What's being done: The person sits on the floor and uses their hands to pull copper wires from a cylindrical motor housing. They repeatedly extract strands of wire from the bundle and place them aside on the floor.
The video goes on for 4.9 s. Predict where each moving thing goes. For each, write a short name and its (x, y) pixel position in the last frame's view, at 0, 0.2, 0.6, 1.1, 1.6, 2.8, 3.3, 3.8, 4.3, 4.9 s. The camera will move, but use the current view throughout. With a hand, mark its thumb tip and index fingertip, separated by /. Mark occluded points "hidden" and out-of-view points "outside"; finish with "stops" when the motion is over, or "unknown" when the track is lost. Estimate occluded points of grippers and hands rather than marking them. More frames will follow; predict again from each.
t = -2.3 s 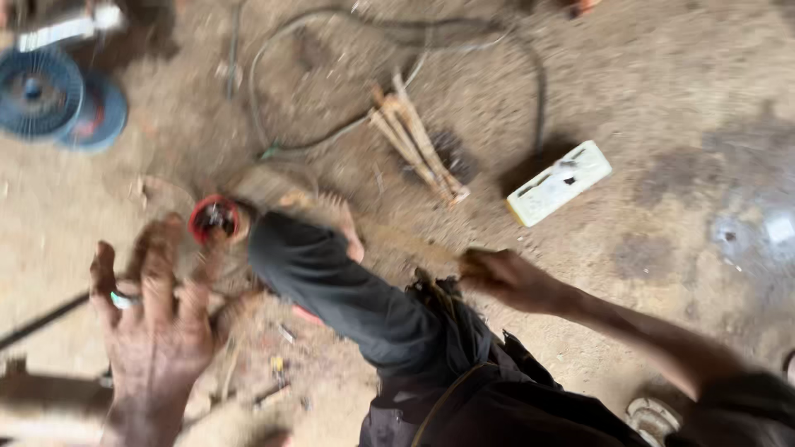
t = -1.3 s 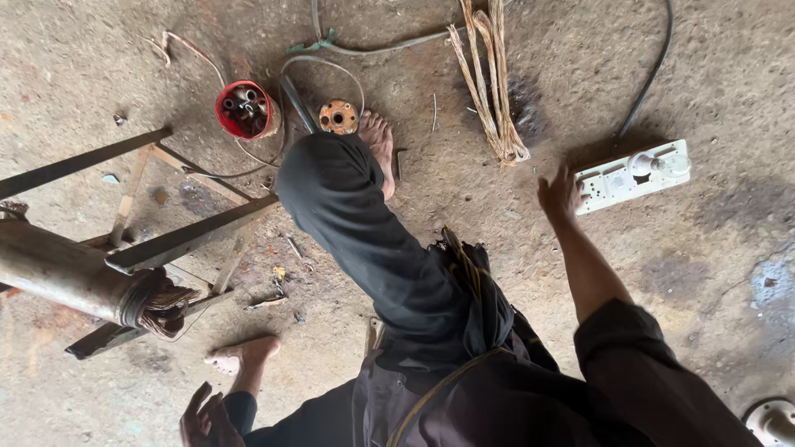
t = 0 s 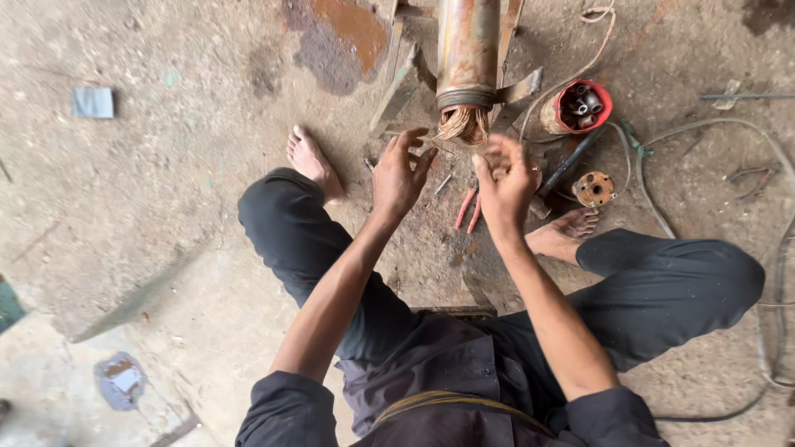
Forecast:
left hand: (435, 153)/(422, 129) (437, 145)/(423, 122) (427, 129)/(417, 107) (435, 134)/(431, 123) (433, 135)/(425, 123) (431, 131)/(425, 122) stops
right hand: (478, 162)/(491, 143) (472, 140)/(498, 115) (454, 120)/(461, 111) (460, 94)/(462, 88) (444, 106)/(458, 46) (462, 99)/(466, 50) (445, 103)/(471, 41) (445, 101)/(478, 43) (455, 94)/(471, 39) (477, 81)/(475, 87)

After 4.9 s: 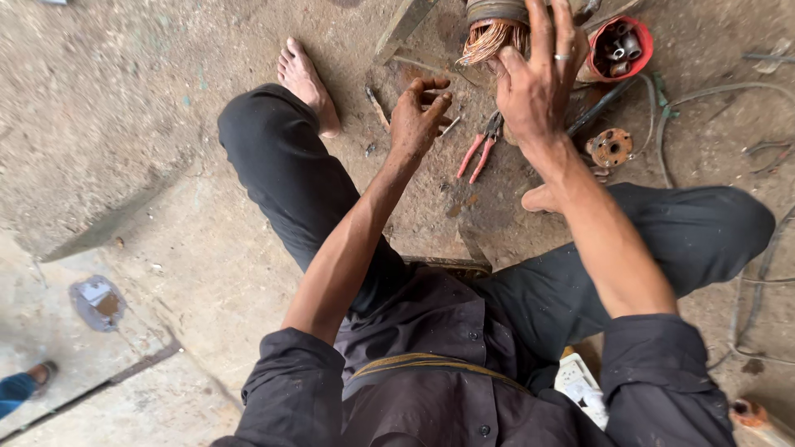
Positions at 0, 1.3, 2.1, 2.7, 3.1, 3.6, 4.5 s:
bundle of copper wire strands: hidden (494, 64) (490, 69) (485, 99) (482, 138) (513, 195) hidden
left hand: (447, 97)/(442, 85) (473, 62)/(478, 62) (477, 62)/(486, 49) (469, 58)/(477, 54) (469, 56)/(480, 57) (467, 51)/(471, 32) (485, 151)/(475, 154)
right hand: (508, 59)/(504, 66) (482, 68)/(488, 80) (479, 92)/(474, 103) (475, 147)/(473, 144) (471, 200)/(471, 198) (543, 310)/(546, 294) (487, 172)/(493, 177)

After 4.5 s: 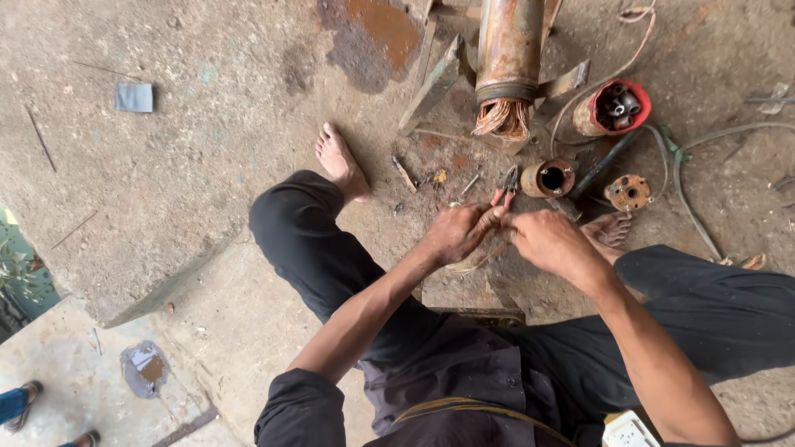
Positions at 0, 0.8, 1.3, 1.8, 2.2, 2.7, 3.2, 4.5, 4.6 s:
bundle of copper wire strands: hidden (513, 131) (507, 134) (503, 137) (497, 157) (504, 211) (534, 305) hidden hidden
left hand: (501, 216)/(493, 217) (482, 196)/(465, 198) (478, 189)/(459, 206) (469, 179)/(471, 190) (462, 174)/(466, 188) (454, 165)/(453, 173) (448, 158)/(459, 182) (450, 171)/(452, 185) (451, 171)/(454, 187)
right hand: (506, 233)/(512, 237) (506, 155)/(512, 140) (503, 147)/(504, 139) (487, 158)/(496, 160) (489, 187)/(495, 182) (501, 281)/(504, 280) (585, 351)/(584, 339) (498, 150)/(504, 142) (492, 144)/(500, 138)

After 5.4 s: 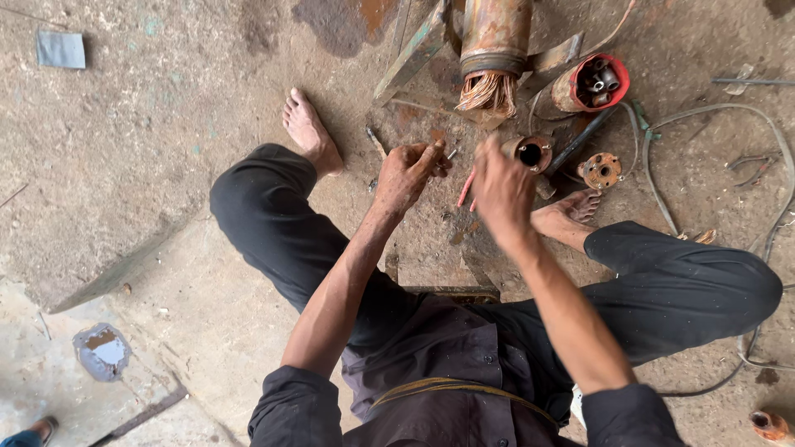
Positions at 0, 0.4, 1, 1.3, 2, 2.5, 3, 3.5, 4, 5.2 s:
bundle of copper wire strands: (489, 127) (501, 185) (537, 326) hidden hidden hidden hidden hidden hidden hidden
bundle of copper wire strands: hidden hidden hidden hidden hidden (500, 103) (501, 104) (497, 163) (507, 234) (477, 333)
left hand: (440, 142)/(446, 163) (432, 138)/(441, 157) (429, 130)/(444, 156) (455, 148)/(461, 183) (466, 161)/(459, 184) (458, 155)/(464, 171) (454, 152)/(460, 167) (444, 146)/(452, 158) (441, 143)/(449, 155) (453, 149)/(465, 162)
right hand: (483, 146)/(487, 144) (505, 248)/(506, 251) (596, 374)/(595, 351) (499, 228)/(494, 234) (512, 151)/(515, 134) (494, 114)/(499, 111) (491, 125)/(500, 127) (494, 218)/(495, 224) (515, 330)/(524, 343) (523, 371)/(517, 373)

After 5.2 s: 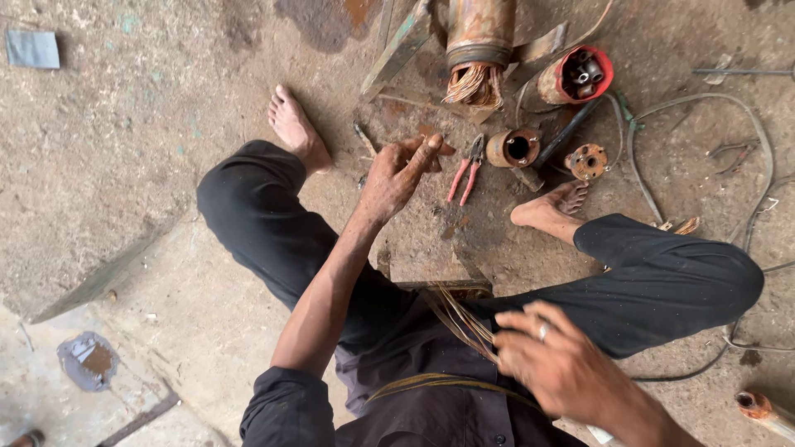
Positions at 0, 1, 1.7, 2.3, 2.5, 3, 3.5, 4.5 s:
bundle of copper wire strands: hidden (484, 103) (481, 99) (481, 94) (482, 93) (484, 98) (471, 108) (472, 115)
left hand: (436, 139)/(449, 154) (442, 151)/(445, 176) (438, 146)/(442, 171) (437, 145)/(442, 170) (438, 145)/(442, 171) (438, 145)/(442, 169) (435, 138)/(438, 149) (458, 119)/(462, 121)
right hand: (510, 358)/(504, 360) (476, 126)/(481, 108) (478, 108)/(481, 107) (473, 104)/(479, 98) (478, 108)/(487, 90) (470, 118)/(483, 103) (466, 124)/(470, 120) (473, 128)/(478, 107)

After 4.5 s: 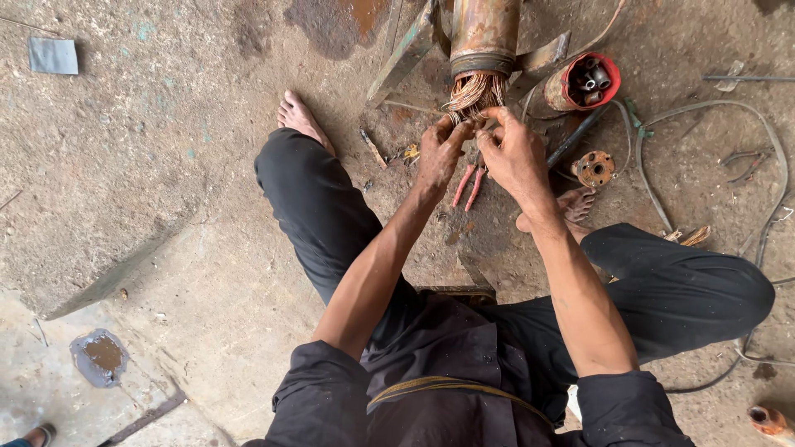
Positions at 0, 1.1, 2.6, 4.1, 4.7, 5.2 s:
bundle of copper wire strands: (479, 119) (477, 116) (564, 265) hidden hidden hidden
bundle of copper wire strands: hidden hidden hidden (489, 109) (487, 113) (473, 136)
left hand: (466, 123)/(469, 125) (473, 116)/(473, 119) (462, 122)/(463, 126) (446, 145)/(450, 168) (446, 140)/(452, 153) (442, 130)/(453, 137)
right hand: (481, 132)/(486, 112) (482, 134)/(489, 115) (655, 388)/(643, 389) (484, 120)/(486, 113) (483, 125)/(488, 118) (468, 168)/(472, 178)

